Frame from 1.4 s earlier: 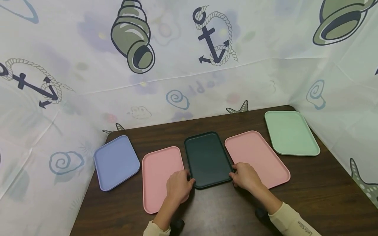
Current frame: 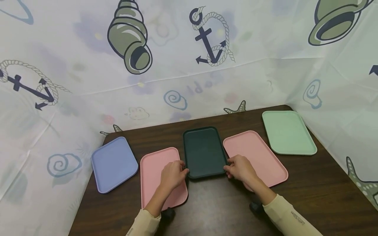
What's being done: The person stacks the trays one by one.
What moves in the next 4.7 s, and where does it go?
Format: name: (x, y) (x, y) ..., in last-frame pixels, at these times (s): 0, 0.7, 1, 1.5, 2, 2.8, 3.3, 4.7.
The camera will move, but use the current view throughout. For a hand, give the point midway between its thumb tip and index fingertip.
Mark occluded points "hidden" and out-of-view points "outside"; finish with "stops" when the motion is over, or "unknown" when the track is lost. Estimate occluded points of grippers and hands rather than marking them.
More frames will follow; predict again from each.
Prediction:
pink tray: (158, 176) (158, 176) (158, 176) (158, 176) (158, 176) (158, 176) (158, 176) (167, 176)
left hand: (182, 167) (182, 164) (182, 164) (182, 165) (182, 166) (150, 184) (133, 204) (139, 202)
right hand: (221, 164) (219, 160) (219, 160) (220, 160) (220, 160) (205, 173) (188, 184) (182, 186)

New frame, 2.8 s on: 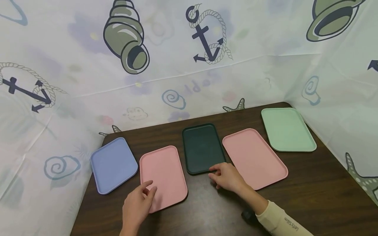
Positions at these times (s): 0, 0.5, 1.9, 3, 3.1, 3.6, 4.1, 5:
pink tray: (163, 178) (163, 178) (164, 178) (164, 180) (164, 178) (172, 169) (182, 161) (202, 150)
left hand: (149, 184) (133, 204) (139, 202) (143, 208) (143, 206) (150, 195) (158, 185) (178, 169)
right hand: (204, 172) (187, 184) (181, 186) (183, 183) (184, 182) (192, 175) (201, 172) (218, 162)

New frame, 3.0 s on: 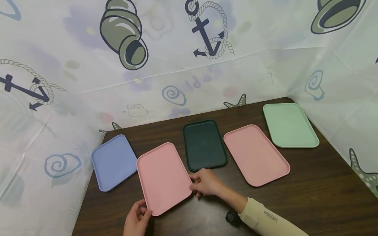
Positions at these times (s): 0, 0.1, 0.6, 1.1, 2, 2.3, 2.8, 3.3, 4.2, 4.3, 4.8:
pink tray: (164, 178) (164, 176) (172, 167) (183, 159) (202, 147) (204, 145) (206, 144) stops
left hand: (144, 205) (144, 203) (151, 192) (159, 182) (179, 166) (181, 163) (184, 162) stops
right hand: (184, 181) (185, 179) (193, 172) (202, 169) (219, 159) (221, 156) stops

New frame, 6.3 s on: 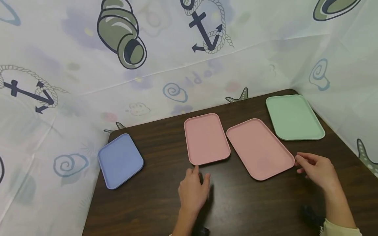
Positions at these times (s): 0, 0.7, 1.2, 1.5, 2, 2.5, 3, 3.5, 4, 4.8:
pink tray: (260, 149) (260, 149) (260, 149) (260, 149) (261, 150) (264, 154) (265, 151) (258, 144) (242, 138) (218, 138)
left hand: (199, 169) (239, 172) (247, 173) (245, 172) (244, 173) (241, 173) (240, 170) (233, 165) (217, 160) (195, 160)
right hand: (290, 155) (292, 156) (287, 156) (286, 158) (287, 163) (288, 171) (290, 169) (283, 162) (266, 154) (239, 153)

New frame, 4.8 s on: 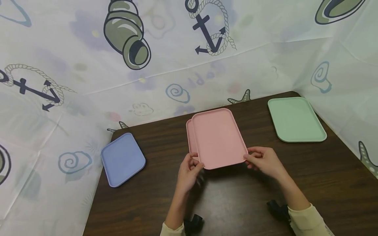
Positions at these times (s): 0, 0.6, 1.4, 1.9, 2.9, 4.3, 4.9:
pink tray: (220, 138) (211, 138) stops
left hand: (197, 160) (188, 158) (186, 157) (187, 156) (187, 156) (184, 161) (204, 158)
right hand: (240, 153) (228, 152) (225, 153) (224, 151) (225, 150) (233, 153) (282, 151)

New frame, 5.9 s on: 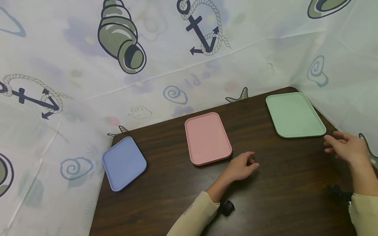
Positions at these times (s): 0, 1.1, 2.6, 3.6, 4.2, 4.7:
light green tray: (295, 115) (295, 115) (293, 120) (295, 122) (298, 114) (284, 104)
left hand: (251, 158) (276, 141) (269, 135) (267, 135) (266, 132) (253, 126)

